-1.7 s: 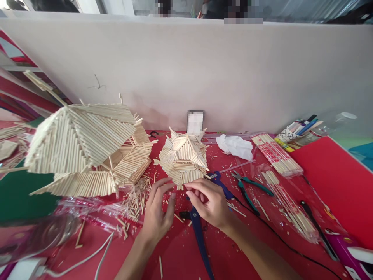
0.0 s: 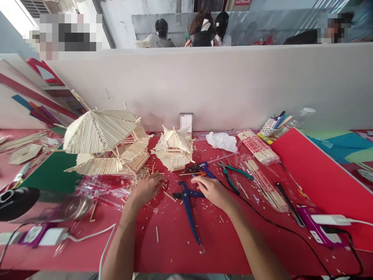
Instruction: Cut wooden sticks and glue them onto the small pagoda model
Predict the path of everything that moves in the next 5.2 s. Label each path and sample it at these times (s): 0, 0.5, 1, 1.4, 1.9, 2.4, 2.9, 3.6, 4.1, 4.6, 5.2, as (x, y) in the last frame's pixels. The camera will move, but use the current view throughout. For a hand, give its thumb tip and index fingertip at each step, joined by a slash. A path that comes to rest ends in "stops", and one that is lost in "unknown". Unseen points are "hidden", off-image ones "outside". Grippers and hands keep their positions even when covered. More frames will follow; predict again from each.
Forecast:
blue-handled cutter: (187, 201) (187, 201) (187, 201) (187, 201) (187, 201) (187, 201) (187, 201) (187, 201) (199, 202) (210, 195) (189, 192)
light blue pen: hidden hidden (205, 184) (198, 179) (203, 182) (199, 179) (194, 177) (199, 179) stops
short wooden stick piece: hidden hidden hidden hidden (185, 199) (189, 188) (189, 191) (184, 183) (182, 181) (183, 186) (178, 186)
left hand: (162, 182)/(165, 182) (162, 186)/(165, 189) (163, 185)/(165, 187) (172, 190)/(172, 192) (185, 198)/(182, 198) (186, 190)/(190, 189) (188, 195)/(194, 188) (185, 188)/(186, 180) (183, 185)/(184, 176) (183, 191)/(185, 181) (177, 190)/(182, 181)
right hand: (199, 184)/(191, 183) (189, 195)/(188, 187) (188, 204)/(188, 188) (197, 200)/(197, 187) (199, 186)/(196, 182) (197, 183)/(196, 178) (189, 188)/(191, 193) (212, 172)/(213, 173) (194, 210)/(203, 193) (211, 201)/(200, 187) (190, 195)/(181, 188)

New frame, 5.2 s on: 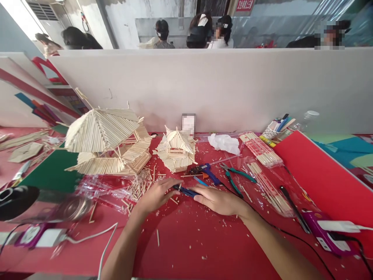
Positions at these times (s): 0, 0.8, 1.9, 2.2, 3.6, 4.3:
blue-handled cutter: (191, 194) (179, 184) (177, 185) (178, 186) (178, 190) (177, 195)
short wooden stick piece: (180, 187) (172, 183) (170, 184) (170, 184) hidden hidden
left hand: (178, 192)/(184, 183) (173, 190)/(175, 178) (171, 191)/(173, 180) (171, 190)/(173, 179) (169, 192)/(174, 184) (170, 195)/(176, 192)
right hand: (193, 197)/(183, 190) (182, 187)/(183, 192) (182, 187)/(185, 192) (182, 187)/(185, 192) (181, 191)/(186, 194) (181, 195)/(188, 200)

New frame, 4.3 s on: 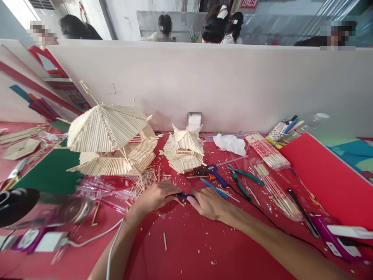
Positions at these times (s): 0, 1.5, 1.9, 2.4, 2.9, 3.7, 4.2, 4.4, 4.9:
blue-handled cutter: (185, 197) (204, 202) (203, 205) (207, 214) (207, 214) (205, 208) (206, 203) (201, 195) (194, 191)
short wooden stick piece: hidden hidden hidden (184, 191) (187, 189) (183, 184) (184, 183) (184, 184) (180, 183)
left hand: (178, 198)/(184, 194) (179, 195)/(181, 197) (180, 191)/(181, 193) (182, 190)/(186, 188) (184, 191)/(189, 191) (182, 184)/(182, 186) (181, 184)/(181, 186) (181, 184)/(181, 186) (178, 183)/(178, 186)
right hand: (189, 197)/(195, 202) (204, 205)/(211, 199) (197, 207)/(205, 195) (186, 189)/(185, 192) (189, 189)/(186, 192) (203, 201)/(206, 190) (205, 207)/(204, 193) (203, 200)/(198, 192) (198, 194)/(192, 196)

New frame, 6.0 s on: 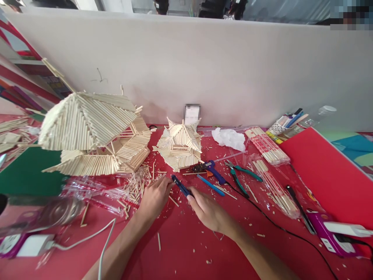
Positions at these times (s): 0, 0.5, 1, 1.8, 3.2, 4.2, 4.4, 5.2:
blue-handled cutter: (185, 191) (185, 190) (198, 195) (196, 210) stops
short wooden stick piece: (173, 181) (173, 182) (176, 187) (183, 197) (176, 182) (179, 169) (179, 169) (181, 171)
left hand: (169, 183)/(171, 184) (169, 184)/(171, 185) (167, 184)/(169, 187) (180, 193)/(183, 195) (172, 183)/(172, 182) (169, 181)/(172, 180) stops
right hand: (188, 196)/(183, 189) (187, 195)/(184, 192) (198, 200)/(201, 193) (187, 195)/(183, 196) (178, 185)/(175, 182) (181, 171)/(178, 170) (181, 171)/(178, 170) (182, 175)/(180, 174)

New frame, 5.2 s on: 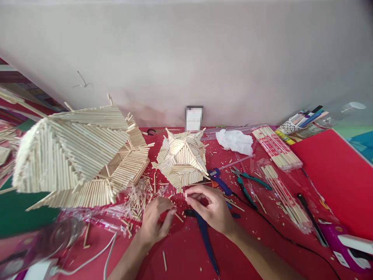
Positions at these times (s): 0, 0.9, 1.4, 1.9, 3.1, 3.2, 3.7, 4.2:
blue hot glue gun: (215, 175) (215, 175) (215, 175) (215, 175) (218, 189) (217, 189) (218, 191) (220, 191)
short wooden stick piece: (185, 194) (195, 216) (190, 214) (171, 200) stops
left hand: (172, 209)/(175, 206) (189, 216)/(198, 216) (184, 213)/(188, 211) (168, 199)/(169, 197) stops
right hand: (186, 199)/(184, 197) (197, 219)/(197, 215) (209, 189)/(210, 187) (219, 180)/(220, 179) (212, 192)/(222, 198) (212, 191)/(221, 197) (213, 194)/(221, 199) (214, 195)/(221, 200)

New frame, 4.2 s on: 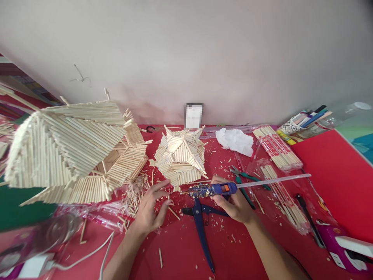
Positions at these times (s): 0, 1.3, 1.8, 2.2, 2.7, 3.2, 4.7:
blue hot glue gun: (217, 190) (217, 179) stops
short wooden stick piece: (168, 198) (177, 208) (188, 222) (189, 218) (185, 192) (180, 188) (179, 189)
left hand: (166, 198)/(168, 196) (170, 207)/(174, 205) (179, 231)/(187, 228) (179, 230)/(189, 223) (166, 193)/(169, 188) (163, 189)/(167, 182) (161, 189)/(165, 181)
right hand: (212, 194)/(219, 199) (203, 208)/(201, 202) (185, 225)/(186, 216) (185, 220)/(186, 214) (186, 195)/(183, 195) (183, 191)/(179, 190) (198, 188)/(195, 187)

